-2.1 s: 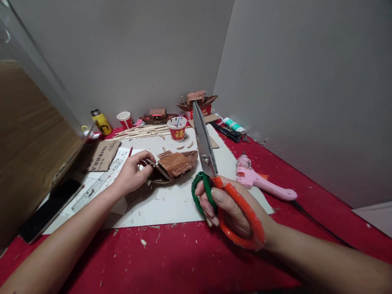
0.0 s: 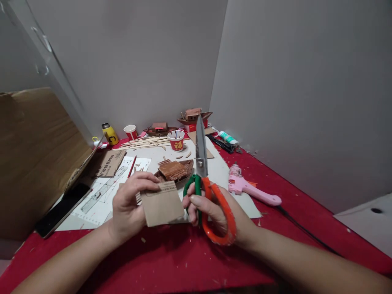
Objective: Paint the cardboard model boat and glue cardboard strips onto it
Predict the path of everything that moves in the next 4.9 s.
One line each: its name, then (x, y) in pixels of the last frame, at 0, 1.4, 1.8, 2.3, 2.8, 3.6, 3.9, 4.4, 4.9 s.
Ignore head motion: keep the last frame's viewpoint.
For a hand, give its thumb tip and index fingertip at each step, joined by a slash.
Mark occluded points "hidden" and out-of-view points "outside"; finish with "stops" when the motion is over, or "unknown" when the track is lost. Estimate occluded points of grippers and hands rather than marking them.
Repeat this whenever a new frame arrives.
scissors with orange and green handles: (203, 180) (203, 184) (198, 188) (191, 210) (168, 211) (172, 219) (174, 220) (179, 221) (178, 216)
corrugated cardboard piece: (162, 204) (165, 204) (171, 215) (128, 197) (123, 200) (128, 208) (126, 208) (127, 210) (121, 207)
left hand: (159, 194)/(159, 192) (160, 216)/(173, 200) (170, 222)/(170, 190) (129, 183)/(129, 181) (124, 187)/(128, 187) (133, 195)/(136, 197) (134, 198)/(136, 200) (135, 201)/(137, 202) (130, 200)/(136, 198)
right hand: (189, 196)/(189, 195) (189, 198)/(188, 198) (179, 212)/(187, 200) (184, 234)/(184, 223) (165, 233)/(174, 225) (173, 240)/(178, 237) (176, 242)/(181, 238) (172, 238)/(184, 236) (171, 235)/(191, 233)

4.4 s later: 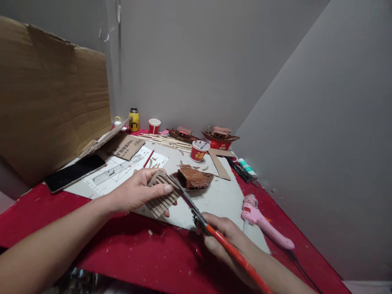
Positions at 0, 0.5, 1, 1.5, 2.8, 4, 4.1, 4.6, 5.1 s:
corrugated cardboard piece: (162, 194) (157, 189) (165, 193) (167, 182) (164, 178) (161, 181) (161, 181) (164, 188) (166, 192)
left hand: (177, 189)/(170, 190) (173, 185)/(171, 186) (179, 192)/(182, 192) (172, 185)/(176, 178) (170, 175)/(169, 174) (174, 181)/(172, 180) (175, 182)/(172, 182) (180, 191)/(175, 193) (181, 190)/(176, 198)
right hand: (200, 238)/(202, 241) (195, 235)/(211, 241) (195, 230)/(203, 235) (196, 228)/(212, 236) (196, 231)/(206, 236) (194, 231)/(206, 238) (193, 230)/(206, 236) (193, 232)/(201, 237) (192, 234)/(199, 236)

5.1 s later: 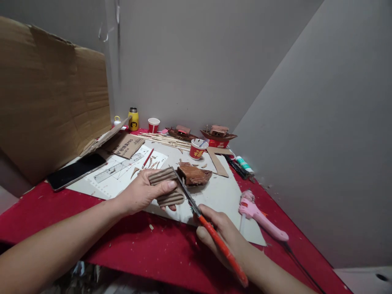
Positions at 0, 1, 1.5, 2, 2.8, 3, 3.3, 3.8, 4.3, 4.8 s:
scissors with orange and green handles: (198, 214) (197, 218) (196, 218) (198, 218) (201, 216) (201, 215) (200, 216) (197, 220) (195, 222) (191, 227)
corrugated cardboard piece: (166, 187) (159, 188) (153, 187) (156, 184) (162, 178) (161, 177) (160, 182) (156, 186) (153, 190) (143, 196)
left hand: (181, 184)/(176, 192) (176, 192)/(165, 196) (169, 190)/(162, 196) (167, 189)/(163, 190) (169, 180)/(166, 182) (170, 175)/(167, 176) (172, 180)/(166, 178) (169, 185)/(165, 186) (165, 193)/(162, 194) (154, 202)/(152, 202)
right hand: (192, 227)/(198, 229) (191, 230)/(200, 233) (189, 231)/(202, 235) (190, 230)/(203, 235) (192, 225)/(204, 233) (192, 224)/(204, 232) (192, 225)/(200, 229) (190, 232)/(202, 237) (187, 234)/(201, 239) (185, 245)/(203, 246)

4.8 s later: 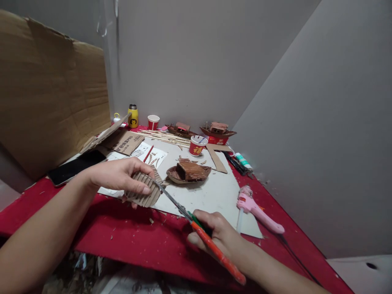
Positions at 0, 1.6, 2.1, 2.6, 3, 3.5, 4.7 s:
scissors with orange and green handles: (190, 220) (191, 216) (180, 215) stops
corrugated cardboard piece: (144, 189) (92, 204) (168, 163) (184, 169) (205, 175) (215, 166) (192, 163)
left hand: (154, 195)/(153, 195) (105, 199)/(108, 200) (175, 165)/(169, 160) (175, 171)/(183, 169) (176, 164)/(188, 156) (181, 167)/(177, 168) (178, 164)/(183, 159)
right hand: (185, 236)/(202, 238) (189, 235)/(204, 234) (191, 229)/(196, 227) (218, 188)/(205, 203) (216, 174)/(212, 183) (225, 174)/(225, 169) (214, 183)/(215, 165)

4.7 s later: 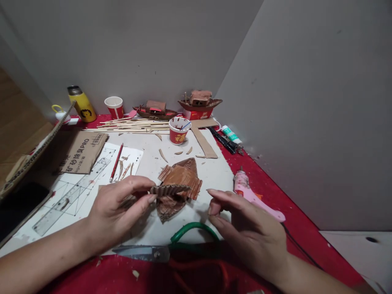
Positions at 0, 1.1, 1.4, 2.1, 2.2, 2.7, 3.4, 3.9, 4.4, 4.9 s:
corrugated cardboard piece: (171, 191) (177, 197) (176, 197) (182, 202) (180, 199) (180, 199) (178, 199) (173, 201) (173, 199) (178, 194)
left hand: (150, 197)/(156, 190) (162, 193)/(163, 195) (162, 193)/(163, 195) (167, 201)/(173, 205) (165, 198)/(168, 203) (164, 196)/(166, 199) (162, 200)/(158, 194) (162, 201)/(157, 195) (161, 199)/(157, 195) (161, 195)/(168, 183)
right hand: (209, 214)/(207, 192) (197, 206)/(193, 202) (194, 202)/(190, 205) (204, 212)/(199, 206) (209, 209)/(204, 198) (206, 203)/(199, 195) (195, 205)/(191, 206) (186, 203)/(187, 207) (187, 202)/(186, 206) (196, 200)/(193, 203)

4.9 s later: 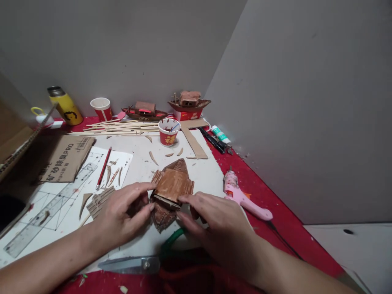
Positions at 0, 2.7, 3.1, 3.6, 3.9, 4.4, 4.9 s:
scissors with orange and green handles: (160, 265) (261, 224) (231, 244) (218, 262) (215, 275) (214, 277) (211, 276)
corrugated cardboard piece: (167, 202) (122, 182) (133, 236) hidden hidden hidden hidden
left hand: (150, 203)/(156, 190) (104, 177)/(100, 168) (123, 217)/(118, 189) unknown
right hand: (184, 207)/(181, 210) (263, 248)/(210, 221) outside/(218, 251) outside/(225, 273) outside/(231, 292) outside/(234, 293) outside/(220, 286)

